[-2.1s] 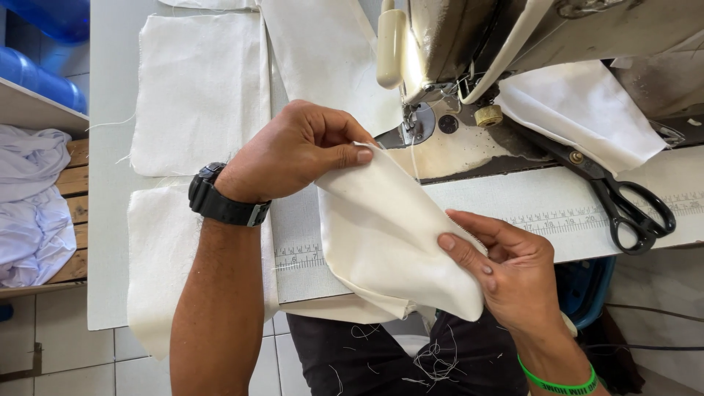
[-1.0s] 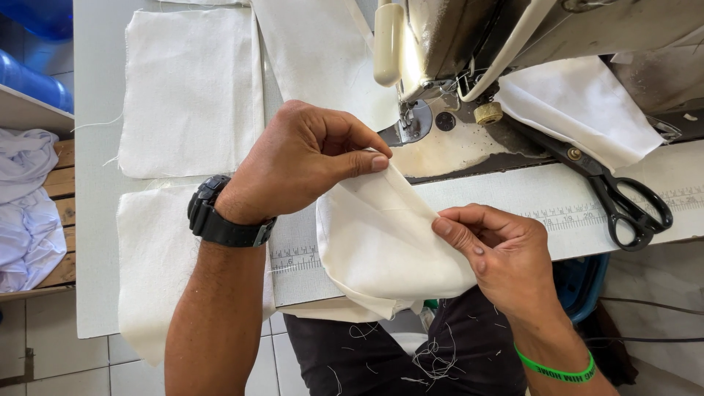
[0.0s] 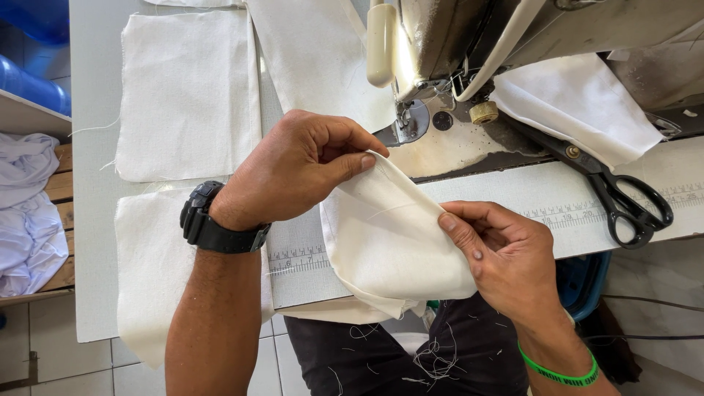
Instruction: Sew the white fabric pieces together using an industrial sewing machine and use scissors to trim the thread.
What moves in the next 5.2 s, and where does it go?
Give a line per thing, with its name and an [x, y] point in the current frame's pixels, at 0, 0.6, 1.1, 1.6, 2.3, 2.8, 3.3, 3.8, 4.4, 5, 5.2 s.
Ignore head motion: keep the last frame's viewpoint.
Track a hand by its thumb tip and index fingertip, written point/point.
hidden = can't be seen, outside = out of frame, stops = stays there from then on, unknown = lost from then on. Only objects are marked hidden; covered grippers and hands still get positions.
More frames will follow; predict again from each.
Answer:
white fabric piece: [387, 236] [386, 237] [378, 235] [368, 239] [369, 238] [380, 241] [378, 248] [384, 240] [380, 240] [375, 247] [376, 246]
left hand: [373, 158]/[389, 159] [363, 153]/[386, 168] [383, 161]/[380, 140] [395, 147]/[388, 158] [390, 145]/[386, 155] [417, 149]/[408, 156] [411, 154]/[397, 161] [413, 192]/[417, 174] [424, 200]/[411, 177] [426, 209]/[403, 183] [430, 211]/[408, 185]
right hand: [442, 221]/[441, 212] [447, 235]/[449, 224] [431, 240]/[437, 240] [414, 243]/[423, 240] [421, 233]/[424, 229] [421, 237]/[421, 231] [412, 262]/[426, 241] [413, 293]/[427, 243] [417, 303]/[427, 245] [440, 173]/[410, 161] [439, 173]/[408, 162]

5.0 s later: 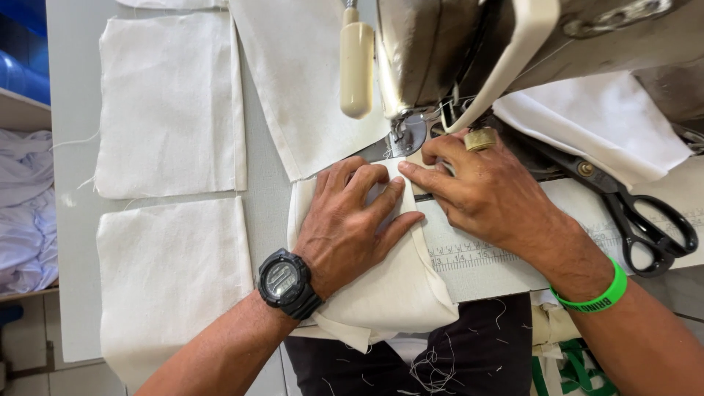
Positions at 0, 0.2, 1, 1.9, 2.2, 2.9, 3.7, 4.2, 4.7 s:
white fabric piece: [368, 253] [369, 251] [364, 248] [362, 246] [364, 244] [363, 246] [358, 233] [361, 233] [359, 225]
left hand: [421, 214]/[398, 187] [425, 217]/[402, 189] [421, 202]/[398, 174] [419, 200]/[399, 171] [419, 200]/[401, 170] [419, 197]/[400, 166] [415, 193]/[393, 168] [417, 192]/[394, 166] [417, 183]/[396, 156]
right hand: [439, 175]/[406, 162] [438, 175]/[405, 163] [437, 187]/[405, 155] [438, 188]/[405, 156] [435, 187]/[407, 159] [439, 182]/[407, 156] [698, 194]/[696, 207] unknown

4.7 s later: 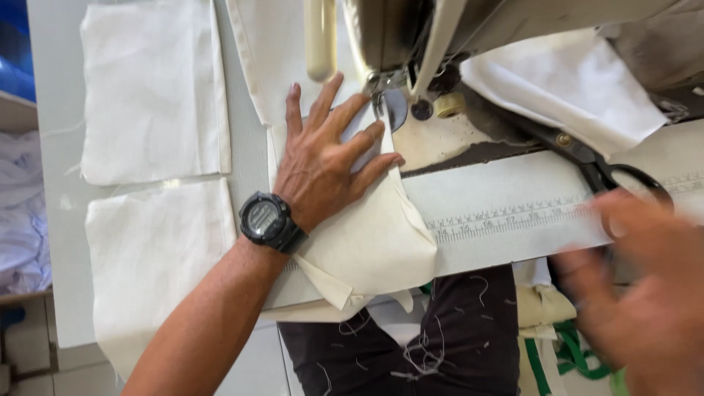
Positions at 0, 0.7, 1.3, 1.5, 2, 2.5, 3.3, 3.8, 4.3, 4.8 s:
white fabric piece: [347, 204] [360, 185] [369, 193] [375, 193] [370, 191] [373, 194] [368, 197] [362, 196] stops
left hand: [402, 160]/[380, 136] [405, 247]/[414, 235] [414, 208]/[426, 198] [415, 210]/[424, 200] [412, 212]/[429, 203] [425, 204]/[420, 189] [425, 223]/[418, 207] [422, 226]/[423, 212] [422, 234]/[416, 219] [421, 237]/[415, 220]
right hand: [576, 243]/[583, 229] [421, 275]/[429, 262] [447, 271]/[438, 261] [433, 279]/[446, 261] [438, 251]/[448, 241] [444, 249]/[444, 245] [442, 257]/[436, 238] [438, 258]/[430, 240] [436, 261]/[438, 245] [437, 260]/[437, 247]

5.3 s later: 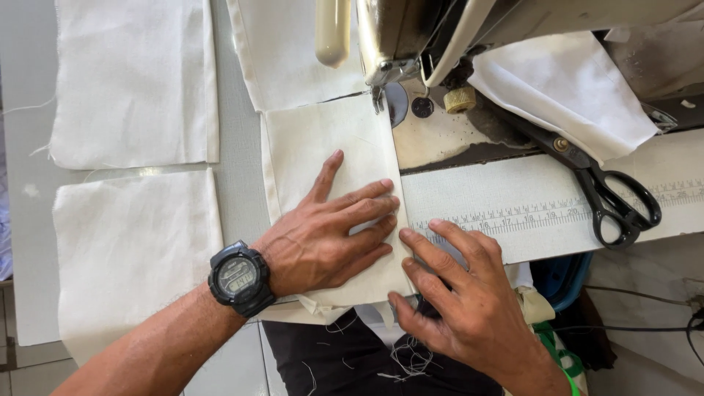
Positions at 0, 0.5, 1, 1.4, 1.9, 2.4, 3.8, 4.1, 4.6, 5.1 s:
white fabric piece: [336, 198] [335, 201] [333, 180] [330, 159] [331, 155] [335, 154] [335, 153] [338, 153] [336, 158] [334, 163]
left hand: [391, 246]/[393, 229] [388, 248]/[390, 227] [383, 219]/[386, 203] [377, 197]/[384, 182] [390, 211]/[389, 180] [394, 218]/[399, 200] [393, 236]/[401, 221] [394, 245]/[403, 228] [392, 264]/[401, 227] [386, 273]/[407, 235]
right hand: [391, 291]/[405, 267] [378, 313]/[407, 272] [374, 275]/[401, 238] [383, 261]/[402, 222] [407, 223]/[412, 219] [415, 222]/[421, 224] [405, 227]/[412, 235] [413, 224]/[418, 237] [413, 227]/[415, 231] [403, 252]/[412, 234]

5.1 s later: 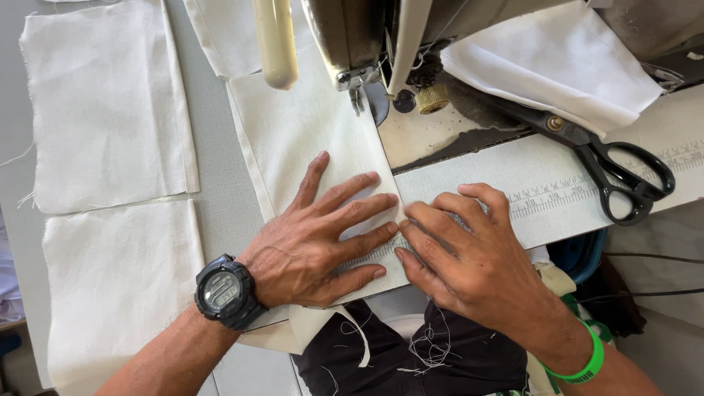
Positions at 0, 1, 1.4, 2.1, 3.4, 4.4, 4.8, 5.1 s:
white fabric piece: [313, 160] [297, 133] [287, 96] [283, 96] [280, 99] [294, 68] [287, 54] [279, 52]
left hand: [383, 269]/[401, 227] [378, 269]/[388, 229] [364, 232]/[379, 197] [341, 179]/[339, 157] [384, 184]/[371, 155] [377, 170]/[373, 136] [374, 166]/[367, 134] [370, 157]/[360, 124]
right hand: [399, 245]/[406, 225] [392, 260]/[398, 230] [382, 224]/[387, 188] [394, 171]/[381, 151] [400, 169]/[380, 146] [395, 160]/[386, 130] [396, 160]/[384, 123] [397, 169]/[383, 124]

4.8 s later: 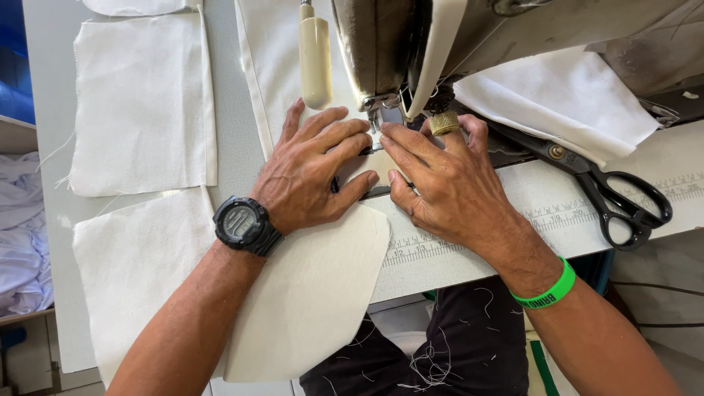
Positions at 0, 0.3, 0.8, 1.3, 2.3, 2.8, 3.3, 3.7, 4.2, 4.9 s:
white fabric piece: [299, 66] [292, 64] [227, 166] stops
white fabric piece: [306, 295] [306, 295] [306, 295] [321, 287] [351, 279] [253, 268] [244, 288] [267, 210] [265, 203] [304, 269]
white fabric piece: [143, 270] [143, 270] [143, 270] [143, 270] [143, 270] [143, 270] [143, 270] [221, 360] [279, 297] outside
white fabric piece: [144, 103] [144, 103] [144, 103] [144, 103] [144, 103] [144, 103] [144, 103] [144, 103] [144, 103] [202, 363]
left hand: [374, 174]/[369, 144] [371, 165]/[363, 134] [241, 189]/[238, 163] [288, 294]/[270, 244] outside/[305, 270] [189, 337]/[134, 306] [272, 237]/[292, 154] [189, 218]/[186, 129] [207, 187]/[200, 92] [270, 251]/[295, 191]
right hand: [394, 170]/[385, 135] [395, 178]/[384, 136] [388, 216]/[393, 193] [331, 388]/[333, 373] [399, 346]/[399, 317] [351, 325]/[362, 290] outside/[285, 353] [309, 294]/[250, 232] [289, 292]/[274, 271] [312, 395]/[323, 377]

